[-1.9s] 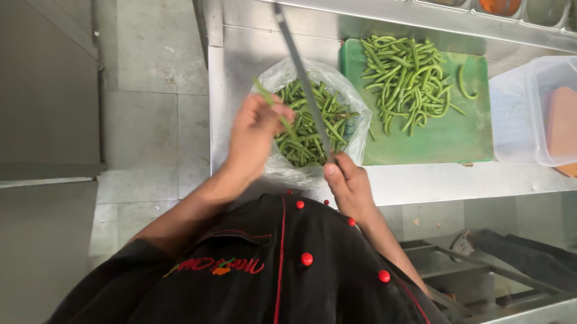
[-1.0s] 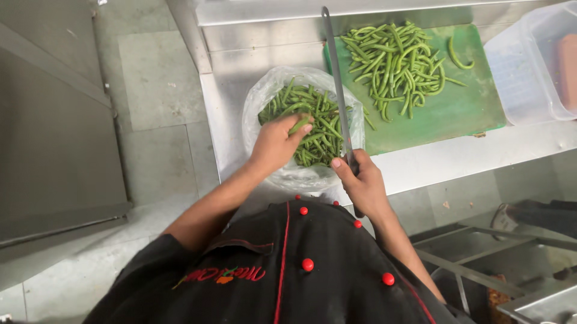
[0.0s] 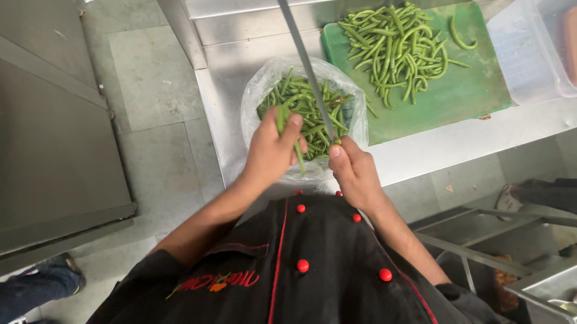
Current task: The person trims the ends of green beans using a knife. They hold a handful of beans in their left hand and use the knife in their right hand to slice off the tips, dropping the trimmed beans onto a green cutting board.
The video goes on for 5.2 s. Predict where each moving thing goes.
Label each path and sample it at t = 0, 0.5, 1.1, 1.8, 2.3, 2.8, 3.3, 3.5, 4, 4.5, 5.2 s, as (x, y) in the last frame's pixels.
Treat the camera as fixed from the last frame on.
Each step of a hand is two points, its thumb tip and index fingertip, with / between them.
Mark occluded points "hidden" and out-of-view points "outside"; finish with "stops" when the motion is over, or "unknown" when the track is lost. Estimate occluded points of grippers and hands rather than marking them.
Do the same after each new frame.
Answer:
long knife with dark handle: (317, 95) (267, 119) (365, 85) (332, 90) (331, 96) (270, 115) (306, 83) (312, 78) (334, 89) (333, 96) (325, 94)
handful of green beans: (290, 135) (292, 138) (298, 103) (316, 141) (272, 123) (293, 150) (239, 104) (274, 95) (280, 83) (319, 136) (317, 143)
left hand: (300, 116)/(298, 122) (300, 115)/(305, 125) (307, 108)/(303, 91) (302, 144)/(316, 126) (258, 95)/(269, 98) (283, 108)/(292, 113) (227, 79)/(235, 76) (288, 95)/(281, 91) (293, 79)/(286, 69) (325, 140)/(332, 120) (319, 143)/(319, 134)
right hand: (335, 148)/(336, 159) (307, 168)/(318, 159) (358, 145)/(350, 155) (350, 133)/(332, 162) (326, 169)/(339, 154) (308, 180)/(322, 154) (319, 154)/(339, 127) (332, 135)/(341, 122) (334, 134)/(347, 144) (341, 133)/(331, 147) (340, 136)/(334, 158)

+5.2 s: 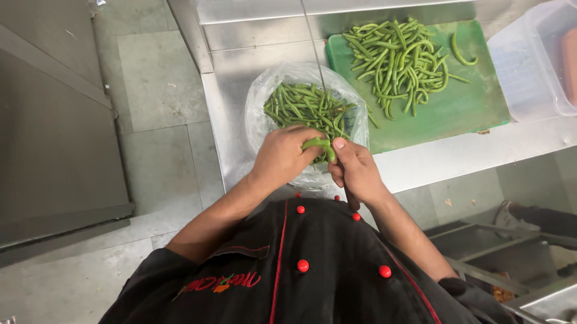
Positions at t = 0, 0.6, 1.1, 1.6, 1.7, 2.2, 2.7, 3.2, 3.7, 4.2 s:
long knife with dark handle: (326, 99) (272, 114) (337, 93) (340, 88) (334, 89) (331, 83) (374, 76) (331, 91) (329, 90) (299, 97)
handful of green beans: (318, 146) (296, 153) (258, 112) (292, 143) (299, 150) (336, 183) (320, 133) (316, 138) (319, 136) (302, 151)
left hand: (321, 146)/(321, 137) (305, 120)/(309, 130) (266, 92)/(272, 98) (417, 245)/(453, 232) (426, 243)/(457, 231) (342, 191)/(351, 172) (317, 135)/(328, 112) (316, 140)/(321, 125) (316, 136)/(310, 127) (319, 129)/(321, 135)
right hand: (341, 139)/(335, 161) (307, 181)/(327, 162) (363, 136)/(346, 150) (347, 144)/(356, 150) (342, 146)/(353, 149) (328, 117)/(341, 113) (345, 128)/(354, 129) (338, 134)/(336, 150) (339, 131)/(333, 151) (324, 159)/(327, 155)

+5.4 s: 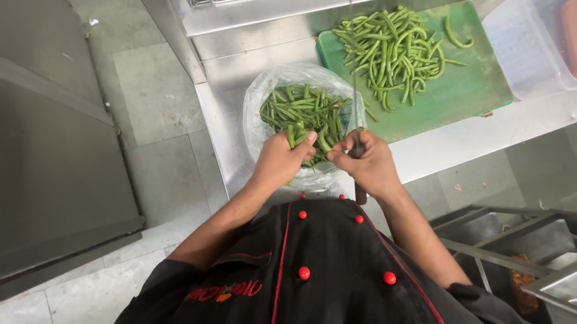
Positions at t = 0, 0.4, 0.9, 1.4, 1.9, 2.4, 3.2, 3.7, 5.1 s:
long knife with dark handle: (354, 95) (353, 101) (326, 101) (278, 109) (365, 99) (340, 98) (339, 97) (337, 95) (329, 93)
handful of green beans: (300, 140) (294, 149) (307, 151) (288, 150) (315, 145) (322, 135) (331, 150) (277, 128) (227, 117)
left hand: (313, 135)/(311, 140) (309, 139)/(315, 135) (306, 148)/(313, 132) (299, 134)/(306, 130) (311, 149)/(316, 138) (329, 140)/(330, 125) (325, 138)/(326, 128) (286, 107)/(294, 112) (238, 100)/(238, 101)
right hand: (333, 157)/(348, 151) (346, 138)/(343, 152) (343, 137)/(339, 160) (313, 161)/(311, 158) (365, 135)/(360, 157) (346, 138)/(338, 151) (346, 134)/(337, 154) (339, 147)/(337, 155) (338, 137)/(362, 145)

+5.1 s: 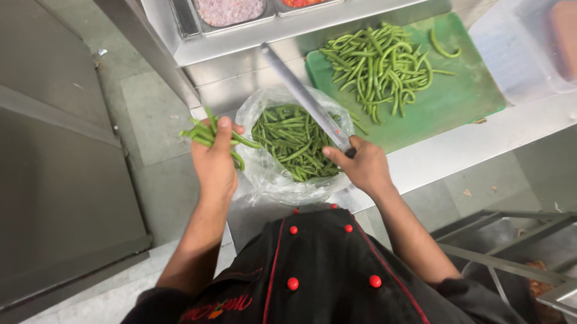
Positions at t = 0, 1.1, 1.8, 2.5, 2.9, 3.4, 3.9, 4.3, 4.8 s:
long knife with dark handle: (316, 110) (460, 170) (366, 123) (370, 114) (383, 111) (344, 108) (306, 112) (303, 116) (273, 108)
handful of green beans: (217, 138) (378, 33) hidden hidden hidden hidden hidden hidden hidden
handful of green beans: hidden hidden hidden hidden hidden (299, 141) (304, 149) (284, 143) (299, 159)
left hand: (227, 121)/(228, 122) (394, 27)/(384, 30) (147, 158)/(133, 177) (55, 253)/(53, 236) (90, 142)/(98, 140) (304, 143)/(299, 143) (306, 157)/(302, 143) (291, 142)/(285, 132) (292, 145)/(299, 144)
right hand: (326, 152)/(351, 158) (428, 204)/(432, 210) (357, 175)/(367, 173) (357, 169)/(366, 166) (360, 172)/(369, 169) (346, 172)/(354, 157) (323, 141)/(318, 162) (322, 148)/(321, 168) (307, 172)/(316, 162)

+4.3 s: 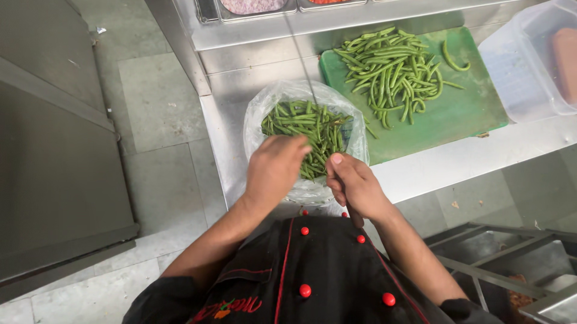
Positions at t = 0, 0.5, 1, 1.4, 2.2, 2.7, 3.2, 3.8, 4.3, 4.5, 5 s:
long knife with dark handle: (321, 121) (290, 110) (305, 130) (373, 105) (343, 146) (283, 122) (346, 110) (340, 117) (318, 116) (330, 129) (312, 115)
handful of green beans: (300, 148) (313, 166) (289, 130) (299, 111) (317, 163) (296, 167) (305, 116) (306, 152) (317, 163) (307, 154) (300, 159)
left hand: (308, 148)/(303, 137) (307, 151)/(314, 150) (301, 124)/(302, 114) (300, 116)/(301, 115) (316, 166)/(315, 159) (303, 148)/(312, 151) (315, 118)/(308, 110) (315, 153)/(321, 150) (327, 168)/(323, 159) (312, 154)/(310, 146) (307, 146)/(313, 147)
right hand: (337, 157)/(333, 176) (319, 180)/(328, 169) (334, 182)/(341, 176) (370, 167)/(364, 179) (340, 153)/(338, 173) (316, 181)/(320, 173) (347, 170)/(350, 178) (343, 155)/(340, 170) (336, 161)/(333, 176) (338, 157)/(336, 175) (328, 172)/(327, 169)

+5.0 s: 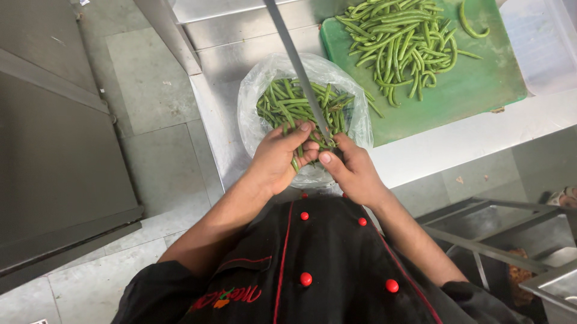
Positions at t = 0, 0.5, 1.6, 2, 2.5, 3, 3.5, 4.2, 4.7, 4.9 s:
long knife with dark handle: (308, 92) (322, 99) (355, 95) (352, 97) (325, 101) (349, 96) (325, 85) (311, 94) (356, 84) (364, 83)
handful of green beans: (297, 140) (289, 136) (285, 108) (297, 118) (320, 140) (284, 121) (266, 113) (257, 103) (323, 100) (319, 105)
left hand: (304, 126)/(311, 127) (289, 118)/(297, 117) (306, 119)/(297, 118) (315, 129)/(316, 120) (324, 144)/(324, 130) (287, 116)/(286, 99) (255, 91)/(272, 100) (267, 86)/(276, 96) (338, 100)/(331, 95) (333, 104)/(333, 105)
right hand: (326, 154)/(325, 151) (340, 147)/(341, 162) (329, 157)/(341, 141) (340, 146)/(343, 138) (338, 135)/(331, 152) (353, 132)/(343, 153) (342, 122)/(348, 135) (330, 142)/(330, 162) (359, 134)/(360, 147) (359, 128)/(354, 140)

